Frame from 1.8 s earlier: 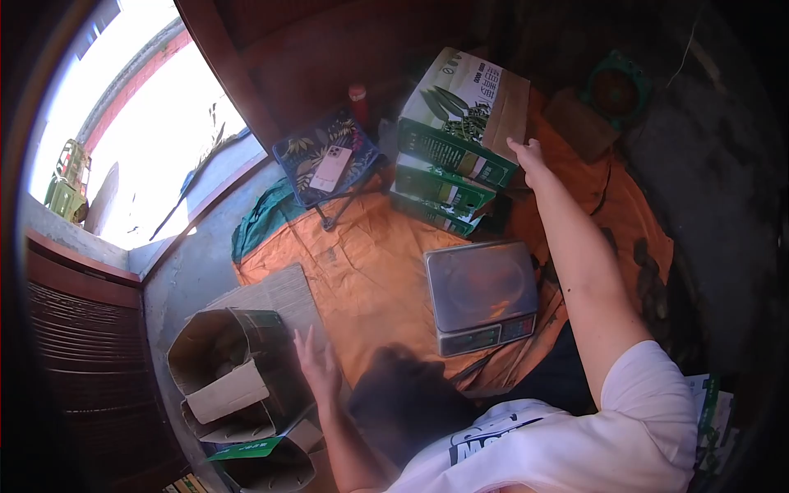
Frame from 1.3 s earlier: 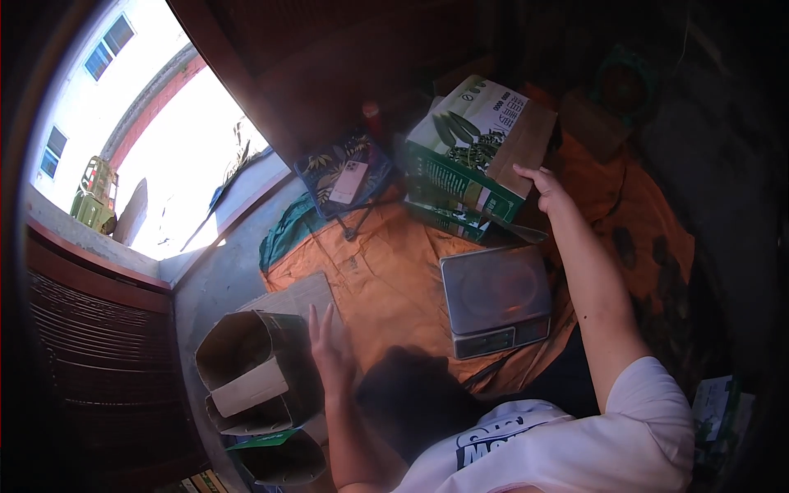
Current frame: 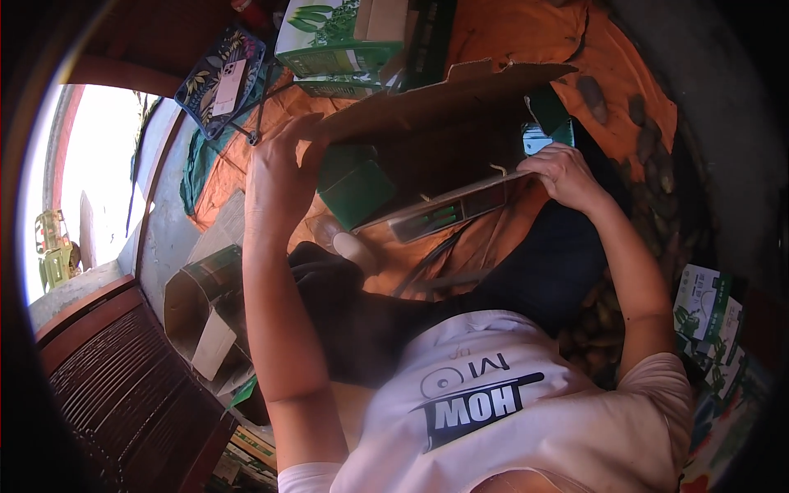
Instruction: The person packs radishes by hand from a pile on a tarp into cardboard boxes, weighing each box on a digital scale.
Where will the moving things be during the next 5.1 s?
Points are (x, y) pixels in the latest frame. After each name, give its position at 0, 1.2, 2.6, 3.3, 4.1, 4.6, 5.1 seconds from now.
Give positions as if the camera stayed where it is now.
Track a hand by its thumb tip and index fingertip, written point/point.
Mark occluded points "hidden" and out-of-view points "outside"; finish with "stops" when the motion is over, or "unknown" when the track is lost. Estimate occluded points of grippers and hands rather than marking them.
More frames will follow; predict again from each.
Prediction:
green and white cardboard box: (438, 145) (441, 140) (441, 140) (441, 140) (458, 142) (463, 145) (445, 139)
round brownish radish: hidden hidden (582, 285) (679, 171) hidden hidden hidden
left hand: (318, 138)/(319, 119) (278, 100)/(280, 77) (219, 191)/(215, 172) (364, 99)/(349, 78) (343, 140)/(359, 107) (344, 135)/(369, 100) (364, 115)/(360, 85)
right hand: (541, 169)/(529, 168) (674, 214)/(667, 210) (574, 290)/(592, 274) (671, 190)/(700, 149) (402, 180)/(388, 171) (416, 174)/(398, 163) (634, 150)/(634, 129)

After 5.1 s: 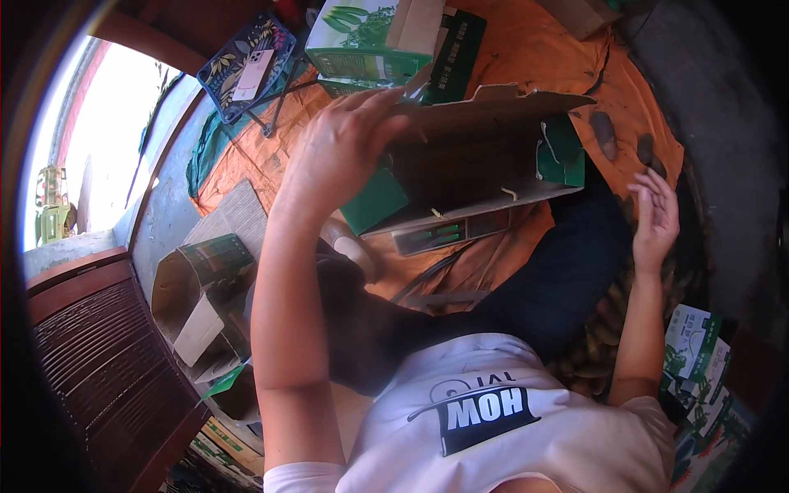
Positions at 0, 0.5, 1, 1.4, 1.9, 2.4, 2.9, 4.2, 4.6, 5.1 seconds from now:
green and white cardboard box: (466, 160) (466, 160) (466, 160) (466, 160) (466, 160) (466, 160) (486, 158) (454, 154) stops
thick purple-brown radish: hidden hidden hidden hidden (595, 307) (650, 167) hidden hidden hidden hidden
left hand: (400, 118)/(400, 88) (351, 84)/(350, 73) (345, 66)/(346, 58) (343, 65)/(344, 57) (348, 61)/(353, 52) (397, 96)/(394, 71) (391, 112)/(396, 103) (301, 89)/(304, 69) (325, 90)/(318, 74) (269, 121)/(260, 113)
right hand: (645, 188)/(648, 168) (605, 281)/(595, 272) (583, 287)/(574, 279) (573, 291)/(568, 285) (591, 298)/(602, 290) (665, 204)/(694, 135) (479, 178)/(465, 174) (642, 267)/(637, 280) (569, 352)/(575, 339) (544, 369)/(556, 347)

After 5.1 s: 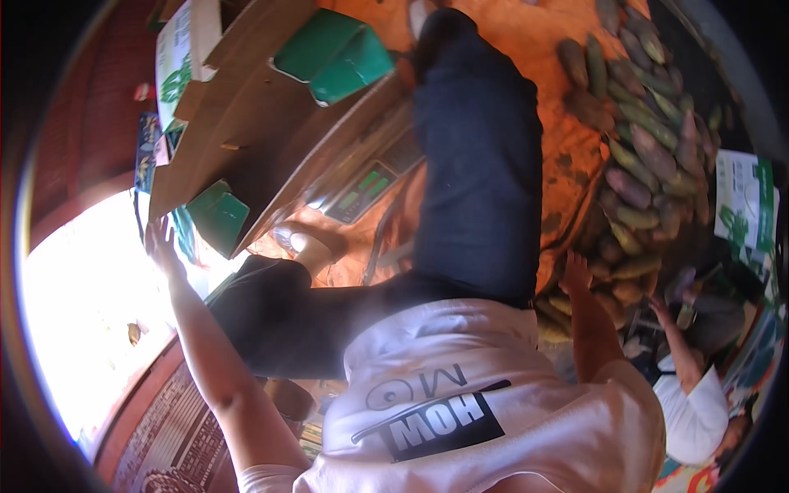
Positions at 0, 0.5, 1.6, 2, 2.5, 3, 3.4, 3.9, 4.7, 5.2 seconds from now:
green and white cardboard box: (277, 129) (277, 129) (264, 140) (267, 131) stops
tapered purple radish: (579, 265) (568, 254) (132, 181) (244, 174) hidden hidden hidden hidden hidden hidden
stout brown radish: (589, 111) (589, 111) (589, 111) (589, 111) (589, 111) (589, 111) (589, 111) (589, 111) (576, 115) (570, 140)
left hand: (150, 222)/(149, 216) (138, 256)/(138, 242) (170, 247)/(161, 231) (168, 255)/(139, 229) (170, 258)/(144, 227) (139, 251)/(126, 231) (109, 255)/(105, 237) (132, 241)/(130, 229) (147, 245)/(144, 242) (152, 245)/(146, 239)
right hand: (566, 278)/(571, 247) (561, 270)/(565, 239) (171, 213)/(82, 95) (276, 170)/(236, 159) (208, 173)/(194, 166) (586, 56)/(586, 59) (529, 220)/(529, 224) (562, 149)/(573, 130) (588, 139)/(595, 105) (577, 156)/(574, 119)

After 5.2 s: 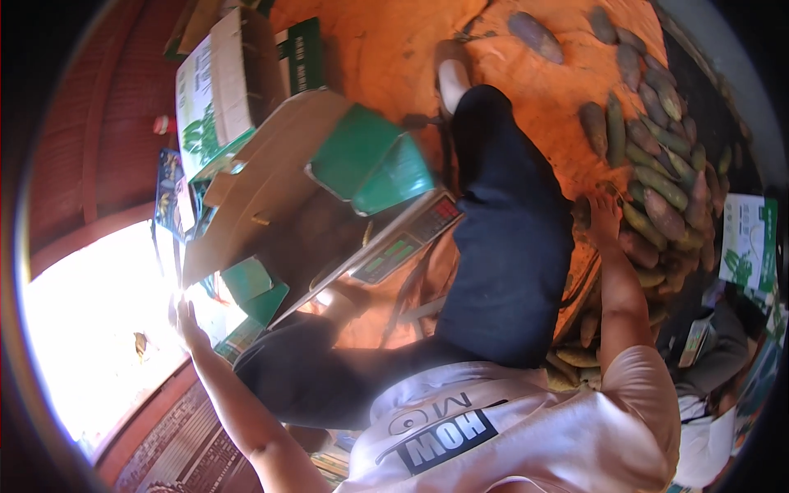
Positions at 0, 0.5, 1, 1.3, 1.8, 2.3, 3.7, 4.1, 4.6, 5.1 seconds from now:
green and white cardboard box: (308, 210) (308, 210) (315, 209) (318, 198) (331, 204) stops
stout brown radish: (589, 212) (628, 185) (232, 273) (302, 245) hidden hidden hidden hidden hidden (345, 200)
short dark brown radish: (594, 127) (594, 127) (594, 127) (594, 127) (594, 127) (594, 127) (594, 127) (587, 118) (578, 139) (572, 141)
left hand: (184, 296)/(176, 288) (153, 276)/(145, 259) (193, 254)/(195, 244) (195, 258)/(198, 248) (199, 268)/(202, 256) (170, 266)/(161, 247) (148, 260)/(153, 240) (155, 275)/(155, 262) (154, 269)/(157, 254) (141, 288)/(142, 271)
right hand: (595, 225)/(594, 190) (608, 194)/(642, 177) (278, 311)/(175, 232) (325, 249)/(284, 223) (344, 208)/(324, 191) (408, 141)/(408, 91) (579, 215)/(580, 206) (592, 127)/(604, 114) (582, 121)/(604, 109) (573, 226)/(588, 205)

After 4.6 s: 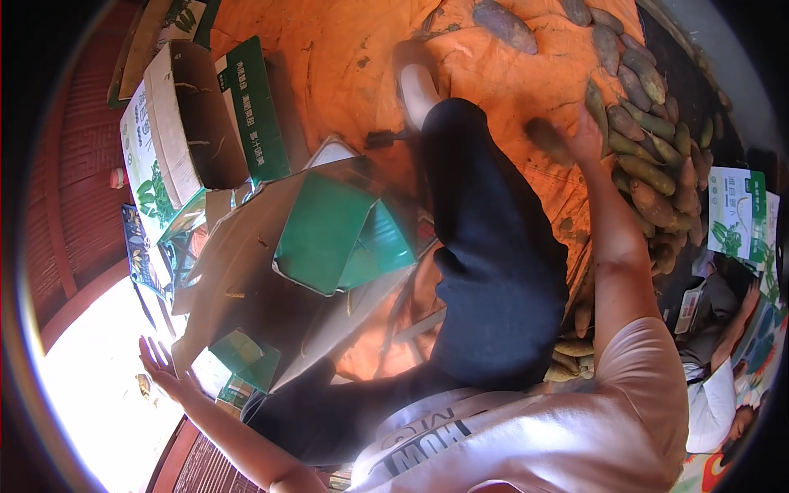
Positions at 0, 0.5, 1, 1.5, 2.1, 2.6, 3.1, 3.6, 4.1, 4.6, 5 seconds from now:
green and white cardboard box: (302, 271) (302, 271) (302, 271) (302, 271) (266, 300) (273, 283) stops
short dark brown radish: (549, 139) (548, 155) (547, 193) (510, 375) (265, 335) hidden hidden hidden hidden hidden hidden
left hand: (140, 362)/(138, 343) (136, 388)/(131, 368) (165, 401)/(163, 391) (263, 378)/(260, 376) (222, 422)/(202, 399) (222, 424)/(199, 401) (201, 406)/(180, 399) (161, 403)/(151, 394) (142, 381)/(136, 367) (153, 370)/(150, 356) (169, 394)/(162, 381)
right hand: (551, 119)/(574, 103) (552, 229)/(564, 205) (574, 192)/(590, 171) (493, 358)/(566, 290) (288, 345)/(254, 314) (275, 329)/(255, 301) (649, 250)/(584, 213) (557, 252)/(555, 243) (577, 310)/(580, 314) (628, 311)/(635, 305) (610, 317)/(613, 307)

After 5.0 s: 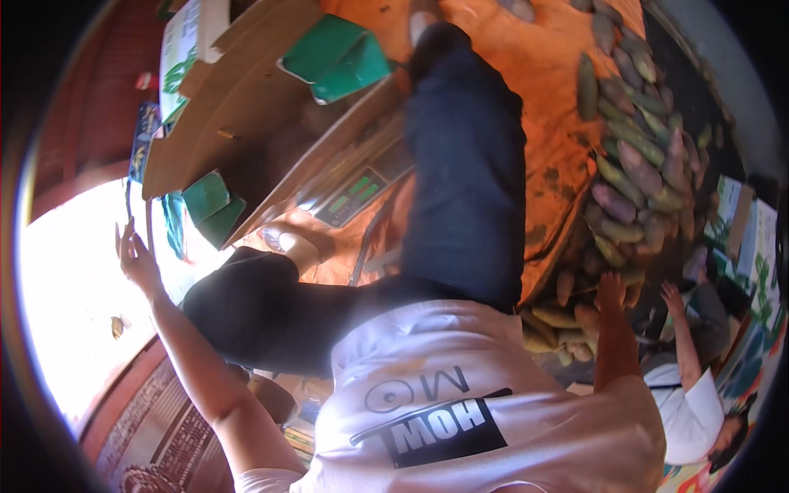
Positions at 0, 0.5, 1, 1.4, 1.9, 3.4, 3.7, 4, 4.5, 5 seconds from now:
long green radish: (620, 280) (621, 281) (610, 274) (605, 253) (598, 2) (256, 148) stops
left hand: (134, 233)/(133, 218) (142, 248)/(140, 233) (140, 254)/(138, 238) (120, 226)/(115, 209) (148, 156)/(148, 143) (130, 161)/(132, 151) (132, 147)/(131, 135) (116, 170)/(120, 155) (125, 201)/(128, 187) (123, 217)/(124, 208)
right hand: (602, 287)/(606, 276) (608, 281)/(610, 271) (606, 279)/(606, 265) (610, 235)/(622, 221) (664, 39)/(676, 10) (551, 183)/(547, 171) (523, 210)/(520, 203) (514, 237)/(516, 235) (601, 236)/(611, 214) (612, 223)/(610, 212)

